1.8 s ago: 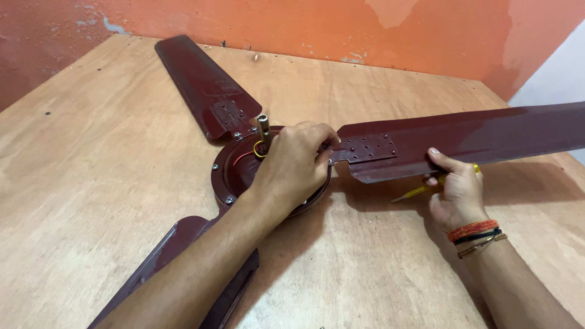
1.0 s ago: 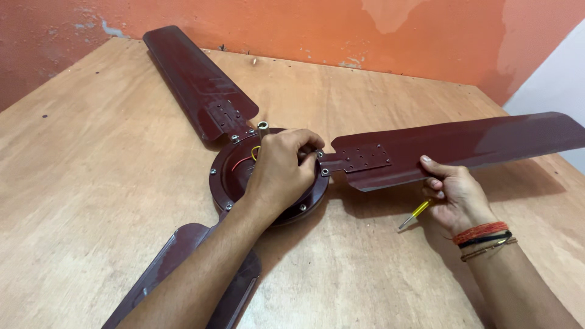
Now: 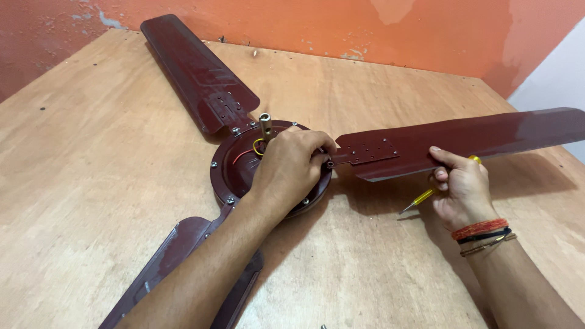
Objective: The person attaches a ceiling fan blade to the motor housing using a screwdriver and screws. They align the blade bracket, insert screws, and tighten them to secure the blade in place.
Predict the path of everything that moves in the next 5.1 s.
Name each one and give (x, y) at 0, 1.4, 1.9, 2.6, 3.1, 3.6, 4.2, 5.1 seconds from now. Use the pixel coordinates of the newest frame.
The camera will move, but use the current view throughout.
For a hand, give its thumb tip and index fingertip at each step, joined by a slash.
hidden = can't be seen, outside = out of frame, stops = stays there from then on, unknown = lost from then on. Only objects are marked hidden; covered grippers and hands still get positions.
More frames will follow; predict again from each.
maroon fan blade with bracket: (462, 142) (463, 141) (463, 140) (462, 143) (462, 141) (456, 152) (441, 164) (442, 159)
yellow screwdriver: (427, 195) (424, 193) (423, 193) (423, 194) (423, 194) (420, 204) (431, 205) (408, 126)
left hand: (325, 154)/(331, 149) (318, 159)/(333, 161) (324, 157)/(331, 156) (330, 158)/(331, 155) (330, 158)/(333, 145) (326, 161)/(334, 144) (326, 160)/(331, 148) (323, 162)/(330, 139)
right hand: (435, 149)/(449, 153) (433, 147)/(446, 155) (433, 146)/(447, 154) (433, 150)/(447, 156) (433, 149)/(448, 156) (426, 158)/(433, 163) (447, 168)/(444, 170) (433, 112)/(444, 85)

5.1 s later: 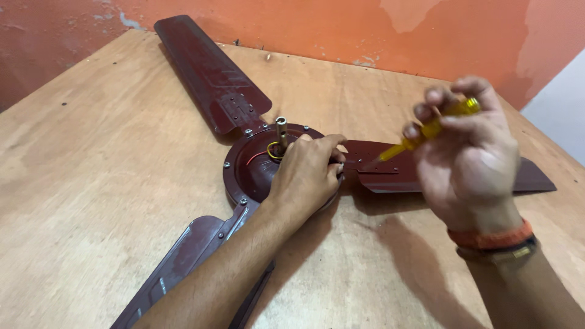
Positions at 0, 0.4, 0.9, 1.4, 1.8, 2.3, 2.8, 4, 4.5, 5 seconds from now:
yellow screwdriver: (422, 133) (377, 114) (363, 115) (361, 114) (352, 116) (353, 114) (359, 119) (346, 119) (349, 123) (351, 119)
left hand: (336, 165)/(343, 143) (329, 163)/(341, 143) (332, 163)/(342, 148) (343, 159)/(341, 151) (341, 158)/(336, 154) (343, 158)/(335, 154) (344, 159)/(338, 155) (328, 152)/(333, 138) (331, 154)/(334, 139) (343, 160)/(337, 147)
right hand: (448, 121)/(459, 94) (387, 103)/(388, 76) (373, 102)/(365, 77) (347, 112)/(366, 79) (355, 102)/(346, 74) (354, 93)/(348, 76) (345, 94)/(351, 76) (332, 110)/(348, 64) (355, 110)/(345, 84) (342, 108)/(350, 71)

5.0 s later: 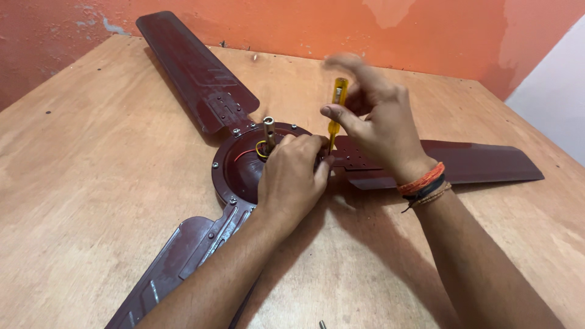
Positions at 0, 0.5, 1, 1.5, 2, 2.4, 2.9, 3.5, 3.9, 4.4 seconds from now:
yellow screwdriver: (335, 117) (338, 125) (338, 122) (344, 128) (340, 126) (343, 128) (335, 127) (334, 127) (337, 126) (333, 132)
left hand: (330, 158)/(324, 146) (327, 160)/(324, 149) (328, 159)/(327, 152) (329, 160)/(324, 155) (330, 160)/(325, 160) (330, 161)/(325, 158) (330, 160)/(325, 157) (332, 162)/(324, 158) (332, 170)/(323, 161) (332, 174)/(313, 150)
right hand: (326, 107)/(332, 69) (331, 106)/(342, 96) (337, 108)/(320, 86) (329, 100)/(348, 104) (354, 99)/(326, 92) (329, 95)/(351, 104) (323, 100)/(317, 83) (327, 109)/(332, 111) (323, 98)/(346, 108) (328, 97)/(317, 112)

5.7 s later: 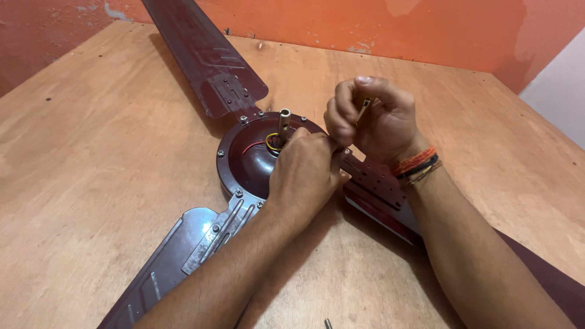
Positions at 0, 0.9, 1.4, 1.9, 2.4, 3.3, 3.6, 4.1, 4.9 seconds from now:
yellow screwdriver: (360, 115) (360, 116) (359, 117) (343, 149) hidden hidden hidden hidden hidden
left hand: (343, 168)/(337, 152) (338, 161)/(336, 154) (341, 160)/(334, 157) (345, 173)/(334, 159) (338, 162)/(335, 158) (335, 165)/(327, 161) stops
right hand: (366, 77)/(367, 120) (366, 72)/(356, 108) (377, 58)/(380, 106) (364, 65)/(369, 107) (382, 69)/(369, 112) (354, 71)/(355, 116) stops

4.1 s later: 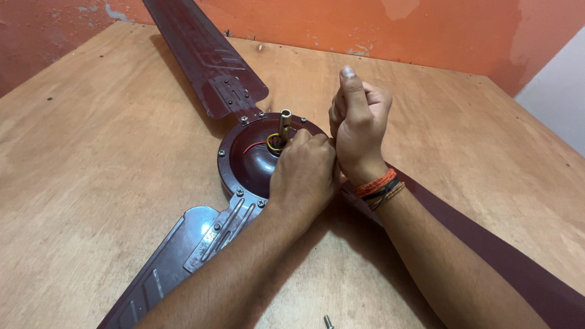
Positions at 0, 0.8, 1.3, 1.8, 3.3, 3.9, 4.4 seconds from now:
maroon fan blade with bracket: (452, 224) (452, 224) (452, 224) (452, 224) (498, 240) (498, 220) (488, 187)
yellow screwdriver: hidden hidden (346, 121) (354, 98) (363, 199) (368, 191) (372, 184)
left hand: (340, 161)/(327, 162) (343, 165)/(326, 162) (341, 163)/(326, 160) (308, 134)/(273, 100) (304, 117)/(293, 132) (301, 117)/(291, 131) (303, 125)/(292, 134)
right hand: (351, 69)/(355, 115) (350, 68)/(353, 115) (358, 78)/(347, 105) (322, 116)/(347, 109) (349, 220)/(356, 159) (363, 212)/(352, 156) (371, 208)/(345, 152)

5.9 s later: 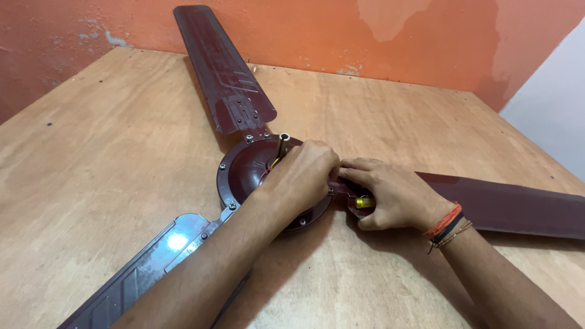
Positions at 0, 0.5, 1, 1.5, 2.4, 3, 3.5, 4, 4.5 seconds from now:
yellow screwdriver: (364, 202) (363, 203) (363, 201) (363, 201) (364, 201) (365, 201) (368, 199) (384, 136) (362, 119)
left hand: (321, 176)/(332, 173) (321, 172)/(329, 170) (337, 173)/(327, 169) (328, 171)/(334, 165) (333, 172)/(333, 159) (328, 173)/(335, 148) (323, 162)/(335, 143) (302, 152)/(297, 110) (292, 135)/(276, 108)
right hand: (363, 223)/(339, 176) (361, 221)/(335, 171) (360, 220)/(334, 171) (362, 219)/(338, 167) (363, 220)/(341, 169) (362, 220)/(340, 168) (351, 236)/(343, 171) (409, 72)/(388, 105) (400, 73)/(373, 101)

